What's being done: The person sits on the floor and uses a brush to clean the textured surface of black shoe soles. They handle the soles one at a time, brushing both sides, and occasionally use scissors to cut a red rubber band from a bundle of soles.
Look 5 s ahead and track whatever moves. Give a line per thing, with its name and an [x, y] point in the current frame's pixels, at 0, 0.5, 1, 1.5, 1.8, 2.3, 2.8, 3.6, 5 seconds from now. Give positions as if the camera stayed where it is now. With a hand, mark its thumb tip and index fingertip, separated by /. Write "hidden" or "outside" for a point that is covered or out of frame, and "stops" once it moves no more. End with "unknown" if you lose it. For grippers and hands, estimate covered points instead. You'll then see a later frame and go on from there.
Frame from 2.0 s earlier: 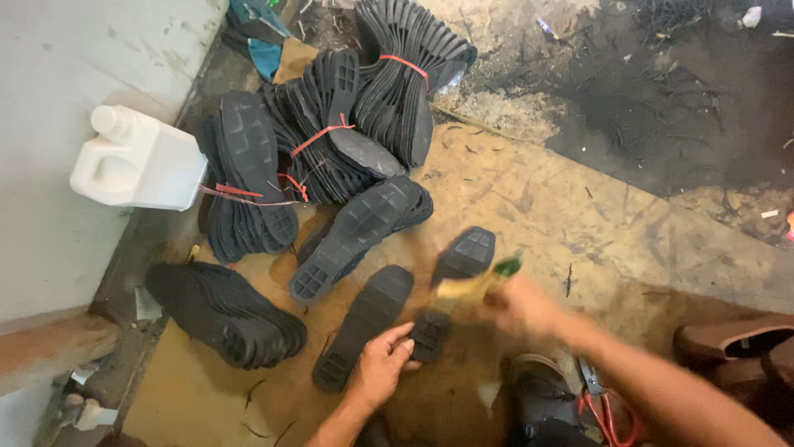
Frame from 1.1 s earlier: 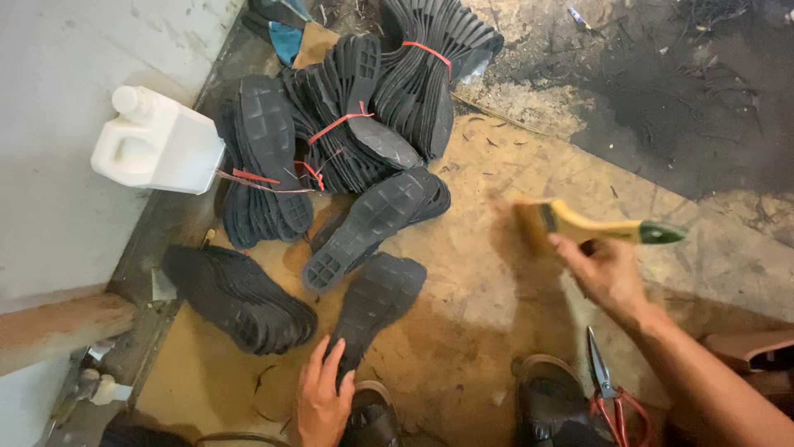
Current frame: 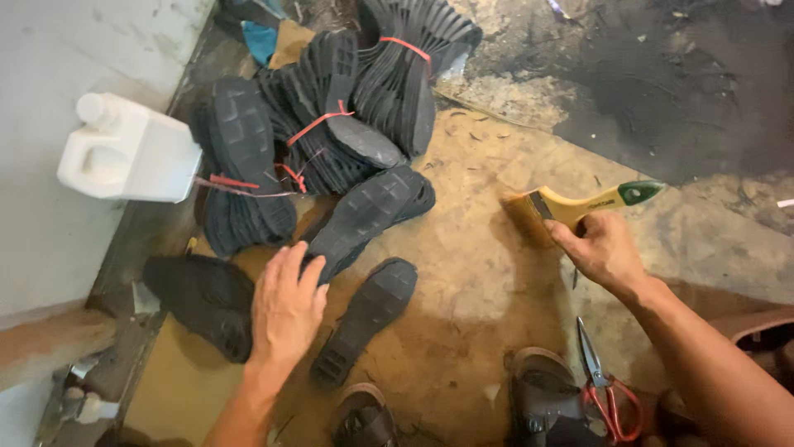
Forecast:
yellow paintbrush with green tip: [573, 207] [589, 195] [593, 160] [521, 249] [491, 297] [497, 285] [494, 292] [542, 191] [663, 207]
black shoe sole: [360, 223] [467, 254] [465, 256] [473, 252] [473, 252] [473, 252] [473, 252] [466, 260] [474, 234]
left hand: [323, 286]/[319, 258] [446, 346]/[440, 316] [439, 363]/[443, 337] [417, 331]/[419, 312] [398, 320]/[411, 304] [400, 318]/[415, 303] [427, 339]/[428, 317] [439, 366]/[436, 351] [445, 319]/[440, 289]
right hand: [549, 227]/[566, 239] [546, 223]/[547, 225] [547, 198]/[551, 198] [505, 272]/[508, 274] [480, 339]/[504, 348] [487, 326]/[490, 321] [486, 332]/[495, 327] [527, 233]/[536, 233] [616, 206]/[611, 216]

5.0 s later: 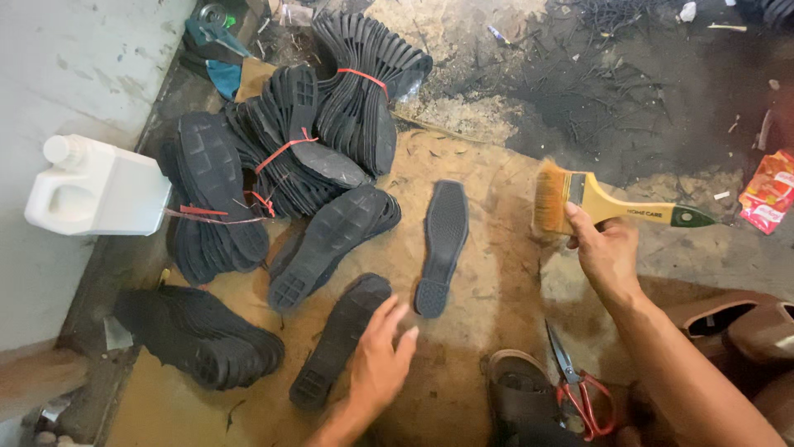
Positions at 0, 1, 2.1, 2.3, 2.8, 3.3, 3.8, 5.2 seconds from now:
yellow paintbrush with green tip: [608, 206] [462, 322] [504, 137] [530, 161] [580, 180] [533, 164] [424, 396] [543, 146]
black shoe sole: [442, 246] [442, 246] [444, 246] [444, 244] [444, 259] [441, 274] [375, 297] [335, 336]
left hand: [419, 328]/[412, 300] [392, 315]/[400, 298] [437, 350]/[441, 320] [442, 334]/[445, 294] [404, 315]/[412, 300] [408, 329]/[414, 314] [323, 366]/[325, 340] [300, 310]/[284, 277]
right hand: [567, 208]/[565, 218] [462, 344]/[463, 334] [491, 166]/[502, 172] [507, 176]/[516, 167] [537, 192]/[538, 197] [507, 192]/[516, 195] [445, 398]/[440, 389] [518, 186]/[517, 173]

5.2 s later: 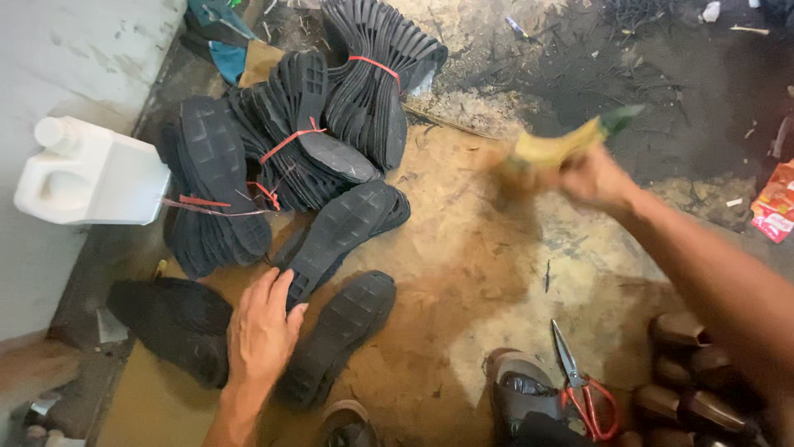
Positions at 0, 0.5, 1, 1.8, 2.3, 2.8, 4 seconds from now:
yellow paintbrush with green tip: [558, 147] [655, 126] [540, 155] [456, 355] [463, 335] [506, 302] [461, 404]
black shoe sole: [333, 240] [429, 255] [451, 268] [452, 264] [452, 264] [452, 264] [461, 250]
left hand: [302, 307]/[287, 272] [413, 337]/[399, 307] [431, 382]/[436, 346] [406, 352]/[413, 327] [392, 341]/[407, 322] [387, 340]/[407, 320] [456, 312]/[455, 284]
right hand: [531, 186]/[529, 172] [607, 154]/[611, 139] [513, 198]/[517, 197] [465, 359]/[474, 354] [461, 359]/[468, 351] [480, 345]/[486, 346] [465, 431]/[464, 415]

